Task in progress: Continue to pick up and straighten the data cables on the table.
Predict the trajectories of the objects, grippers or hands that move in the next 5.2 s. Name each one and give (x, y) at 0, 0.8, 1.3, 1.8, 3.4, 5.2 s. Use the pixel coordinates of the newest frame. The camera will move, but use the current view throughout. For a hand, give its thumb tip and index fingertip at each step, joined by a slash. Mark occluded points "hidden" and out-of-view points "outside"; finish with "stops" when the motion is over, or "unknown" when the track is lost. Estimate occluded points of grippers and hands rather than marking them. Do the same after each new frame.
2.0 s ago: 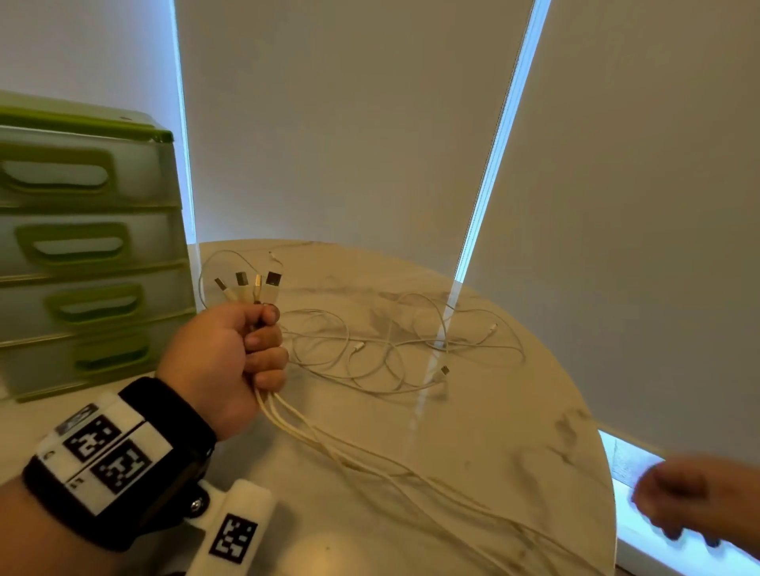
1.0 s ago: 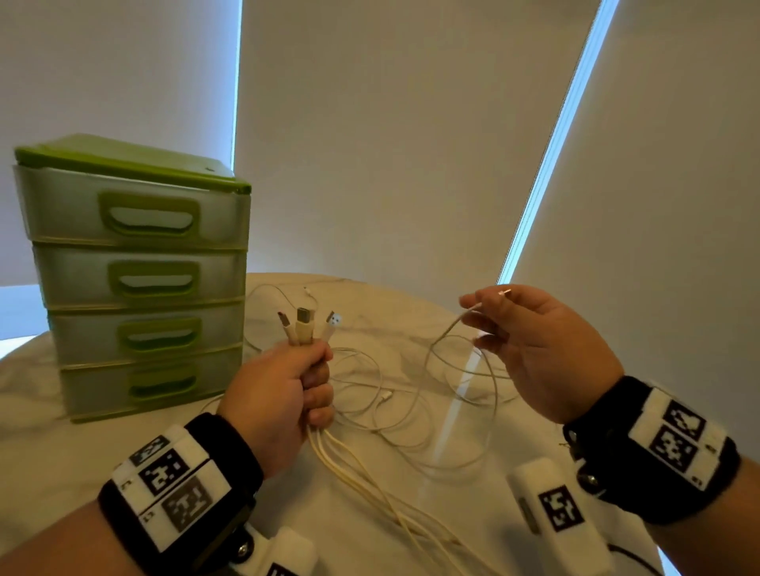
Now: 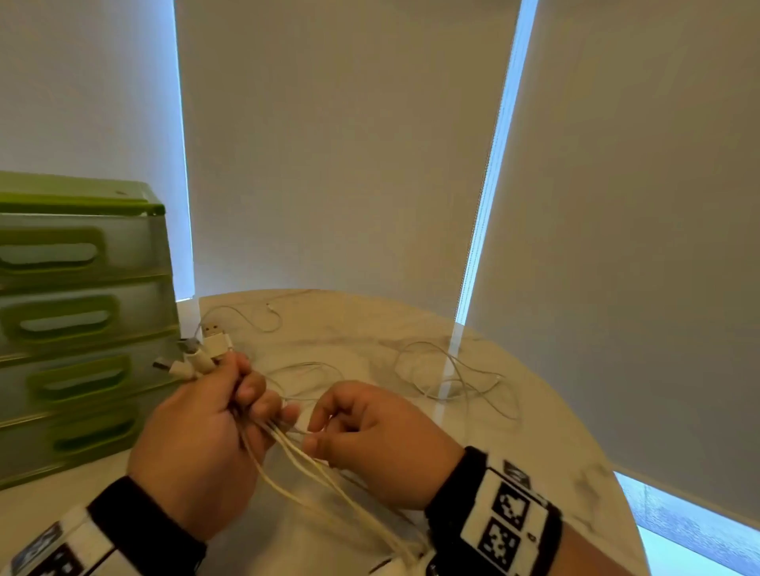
bunch of white data cables: (271, 445) (238, 431) (219, 436) (214, 440) hidden (276, 508)
white data cable: (297, 437) (388, 364) (365, 243) (414, 271) hidden hidden
left hand: (233, 349)/(242, 363) (164, 322)/(167, 344) (158, 318)/(156, 356) (156, 328)/(151, 365) unknown
right hand: (295, 451)/(309, 440) (445, 345)/(454, 353) (443, 261)/(462, 271) (514, 204)/(510, 286) unknown

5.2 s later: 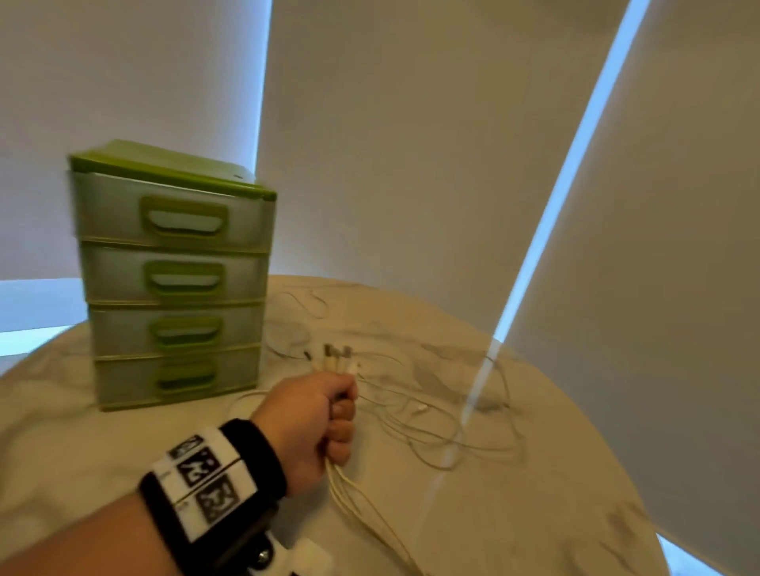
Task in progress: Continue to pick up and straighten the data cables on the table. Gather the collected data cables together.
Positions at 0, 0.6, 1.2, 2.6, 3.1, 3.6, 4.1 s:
bunch of white data cables: (337, 475) (332, 375) (312, 359) (357, 421) (361, 424) (349, 437) (351, 481)
thin white data cable: (291, 299) (291, 299) (284, 307) (401, 379) (401, 407) (447, 373) (471, 396)
left hand: (352, 382)/(351, 396) (332, 391)/(321, 382) (323, 366)/(322, 372) (369, 338)/(391, 350) (364, 320)/(387, 330) (349, 302)/(360, 327) (426, 420)/(404, 405)

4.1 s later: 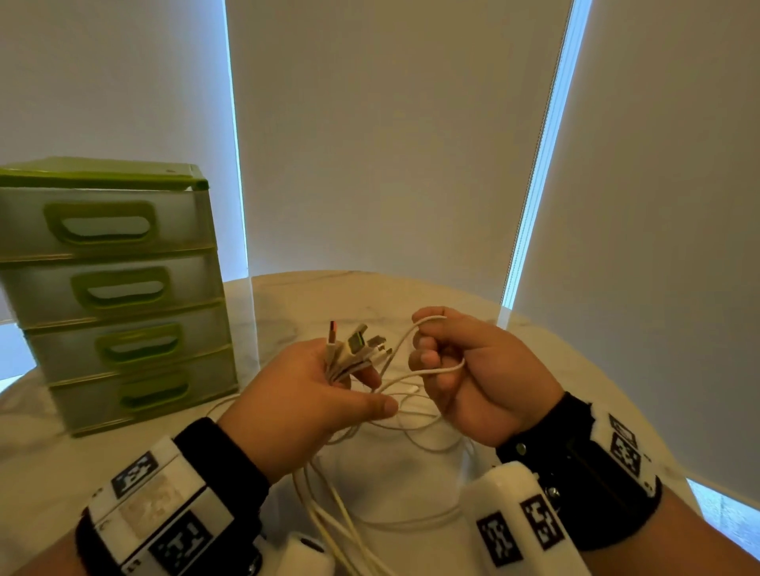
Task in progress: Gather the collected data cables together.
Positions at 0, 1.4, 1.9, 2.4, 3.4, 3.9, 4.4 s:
bunch of white data cables: (316, 481) (293, 408) (297, 412) (350, 450) (400, 394) (367, 459) (290, 442)
thin white data cable: (422, 371) (378, 230) (564, 275) (559, 452) hidden hidden (401, 491)
left hand: (397, 403)/(372, 390) (243, 269)/(268, 302) (247, 287)/(243, 310) (312, 302)/(303, 326) (282, 299)/(290, 307) (306, 335)/(310, 343) (250, 323)/(256, 329)
right hand: (419, 330)/(416, 317) (450, 280)/(438, 300) outside unknown

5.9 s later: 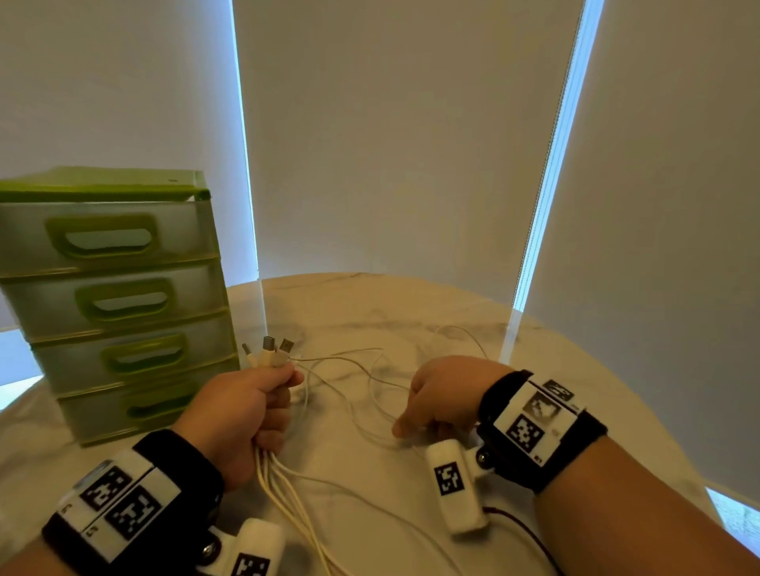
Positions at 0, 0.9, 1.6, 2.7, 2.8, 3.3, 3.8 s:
bunch of white data cables: (271, 472) (268, 473) (286, 484) (293, 459) (291, 458) (260, 429) (261, 497)
white data cable: (374, 398) (354, 363) (333, 375) (318, 373) (310, 373) (357, 365) (344, 425)
left hand: (291, 365)/(302, 378) (298, 370)/(302, 384) (316, 373)/(334, 387) (298, 345)/(318, 358) (295, 341)/(313, 358) (210, 305)/(209, 332) (356, 385)/(339, 394)
right hand: (391, 434)/(421, 430) (397, 391)/(384, 375) (351, 379)/(331, 362) (319, 379)/(322, 374) (309, 387)/(320, 376) (404, 362)/(412, 365) (323, 406)/(319, 362)

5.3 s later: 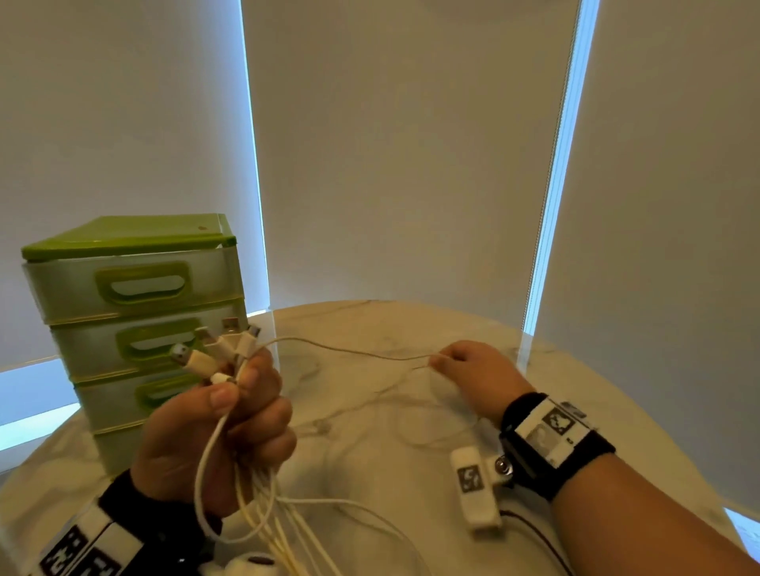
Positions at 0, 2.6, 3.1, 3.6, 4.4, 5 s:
bunch of white data cables: (259, 487) hidden outside hidden hidden hidden

